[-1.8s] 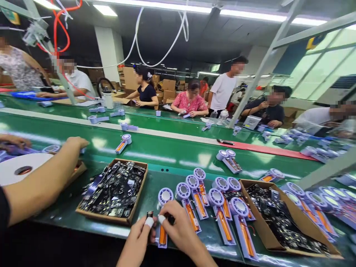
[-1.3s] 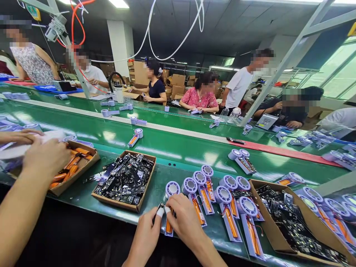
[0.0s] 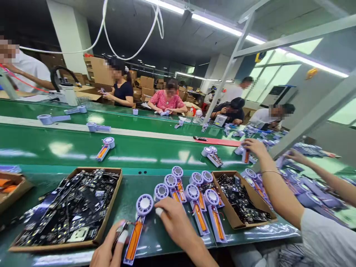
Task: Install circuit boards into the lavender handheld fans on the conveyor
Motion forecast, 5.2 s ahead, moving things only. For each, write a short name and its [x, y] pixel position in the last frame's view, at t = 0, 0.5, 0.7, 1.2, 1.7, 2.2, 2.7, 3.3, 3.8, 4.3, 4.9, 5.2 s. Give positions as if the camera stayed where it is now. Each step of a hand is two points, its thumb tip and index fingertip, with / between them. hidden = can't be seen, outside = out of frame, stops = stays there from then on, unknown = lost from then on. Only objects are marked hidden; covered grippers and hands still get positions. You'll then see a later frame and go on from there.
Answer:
lavender handheld fan: [139, 225] [140, 228] [140, 226] [141, 228] [141, 229] [140, 230] [140, 230] [139, 232] stops
black circuit board: [120, 234] [122, 237] [126, 234] [126, 235] [131, 234] [124, 241] [123, 246] [118, 245] [124, 246] [125, 240] [125, 247] [133, 235]
left hand: [123, 235]/[124, 221] [123, 240]/[127, 226] [124, 243]/[134, 233] [124, 239]/[135, 235] [130, 237]/[140, 234] [126, 238]/[128, 224] [129, 244]/[134, 229] [130, 240]/[134, 229] [126, 243]/[130, 226] [121, 253]/[140, 229] [127, 246]/[136, 230] [128, 252]/[138, 230]
right hand: [161, 212]/[155, 208] [149, 229]/[141, 231] [142, 224]/[138, 225] [143, 224]/[139, 220] [142, 236]/[132, 228] [140, 230]/[134, 232] [141, 229]/[134, 231] [139, 229]/[132, 231] [150, 235]/[143, 220] [141, 226]/[139, 228] [143, 229]/[136, 235] [142, 230]/[138, 240]

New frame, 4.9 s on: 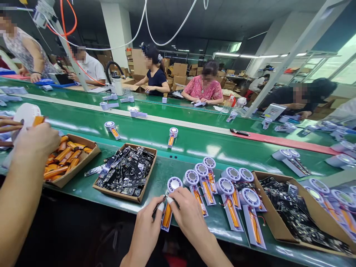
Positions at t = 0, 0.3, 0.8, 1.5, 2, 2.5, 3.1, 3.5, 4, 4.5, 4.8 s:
black circuit board: [159, 207] [165, 200] [158, 206] [184, 216] [190, 216] [189, 211] [180, 217] [184, 224] [185, 217] [185, 216] [181, 213]
left hand: [161, 207]/[167, 198] [161, 211]/[169, 198] [164, 204]/[169, 198] [176, 205]/[174, 198] [174, 200]/[175, 190] [175, 196]/[176, 193] [173, 198]/[176, 197] [178, 209]/[178, 193] [174, 201]/[175, 193] [172, 200]/[172, 191] [173, 200]/[167, 188]
right hand: [173, 199]/[168, 201] [172, 199]/[169, 205] [171, 200]/[164, 202] [179, 201]/[174, 199] [183, 200]/[184, 197] [180, 202]/[182, 190] [173, 221]/[179, 233] [180, 203]/[183, 226] [182, 218]/[182, 202] [181, 217]/[181, 198] [178, 215]/[180, 195]

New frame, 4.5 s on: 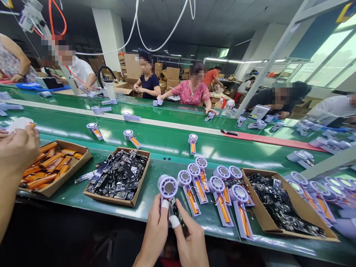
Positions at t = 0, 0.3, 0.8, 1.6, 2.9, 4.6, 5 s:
lavender handheld fan: [166, 202] [167, 200] [168, 203] [165, 200] [162, 185] stops
black circuit board: [179, 217] [175, 215] [176, 219] [168, 214] [162, 193] stops
lavender handheld fan: [189, 191] [189, 191] [189, 191] [189, 191] [189, 191] [187, 203] [186, 202]
left hand: [165, 202]/[166, 193] [166, 202]/[161, 191] [164, 199]/[165, 193] [163, 200]/[162, 192] [124, 153]/[128, 156] [187, 199]/[182, 203] unknown
right hand: [174, 218]/[175, 200] [172, 216]/[173, 197] [177, 225]/[177, 205] [171, 232]/[169, 198] [185, 213]/[180, 201] [204, 203]/[193, 196] [182, 209]/[176, 201]

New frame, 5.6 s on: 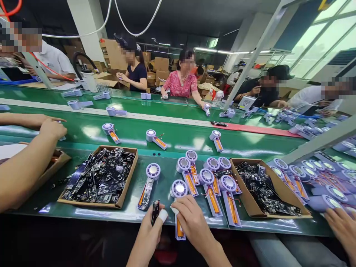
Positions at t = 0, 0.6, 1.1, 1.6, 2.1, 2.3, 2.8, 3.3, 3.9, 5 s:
black circuit board: [155, 213] [164, 211] [164, 209] [165, 208] [164, 205] [163, 205] [160, 207] [161, 210] [163, 210] [161, 214]
left hand: [166, 210]/[166, 206] [167, 211]/[173, 213] [166, 209]/[173, 209] [167, 212]/[171, 221] [166, 211]/[169, 203] [167, 208]/[170, 203] [160, 210]/[164, 201] [161, 214]/[164, 199] [167, 210]/[173, 208] [165, 214]/[169, 203]
right hand: [180, 209]/[170, 207] [177, 207]/[170, 208] [177, 205]/[170, 206] [177, 206]/[168, 206] [175, 203]/[169, 203] [177, 203]/[172, 200] [185, 206]/[180, 204] [172, 199]/[172, 196] [172, 209]/[167, 207] [178, 208]/[170, 205]

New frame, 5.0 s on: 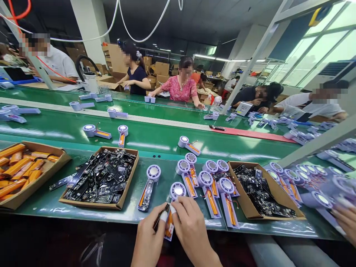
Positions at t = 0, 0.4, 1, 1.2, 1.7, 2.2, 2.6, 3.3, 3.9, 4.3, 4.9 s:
black circuit board: [161, 215] [162, 216] [162, 211] [162, 217] [161, 211] [162, 210] [161, 211] [162, 216] [158, 219] [159, 213] [192, 230]
left hand: [165, 216]/[168, 205] [165, 217]/[170, 206] [166, 211]/[172, 206] [165, 215]/[171, 203] [159, 217]/[167, 199] [157, 221]/[171, 204] [158, 218]/[163, 202] [162, 218]/[169, 210] [163, 218]/[171, 209] [162, 213]/[168, 206] [180, 216]/[180, 209]
right hand: [178, 210]/[170, 207] [177, 208]/[170, 208] [176, 207]/[170, 205] [182, 215]/[176, 198] [184, 209]/[180, 205] [173, 204]/[171, 197] [173, 207]/[171, 204] [179, 210]/[174, 210] [176, 209]/[168, 206] [178, 205]/[173, 200] [181, 207]/[178, 211]

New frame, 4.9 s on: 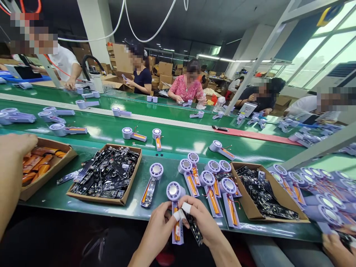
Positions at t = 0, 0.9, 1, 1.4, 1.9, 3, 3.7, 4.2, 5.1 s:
lavender handheld fan: [176, 210] [170, 207] [172, 208] [172, 212] [172, 207] [171, 203] [174, 193] [175, 189] [174, 189]
black circuit board: [193, 226] [184, 226] [182, 229] [182, 228] [181, 222] [172, 220] [177, 202] [177, 196] [177, 195]
left hand: [182, 213]/[181, 206] [170, 206]/[171, 200] [172, 208]/[172, 202] [175, 214]/[174, 201] [170, 205]/[171, 199] [169, 199]/[168, 192] [151, 198]/[152, 187] [146, 198]/[153, 185] [150, 201]/[154, 187]
right hand: [183, 204]/[180, 208] [183, 231]/[184, 231] [181, 238]/[184, 241] [179, 211]/[184, 233] [180, 217]/[176, 217] [175, 225]/[176, 206] [180, 209]/[180, 193] [184, 208]/[177, 192] [182, 205]/[177, 189]

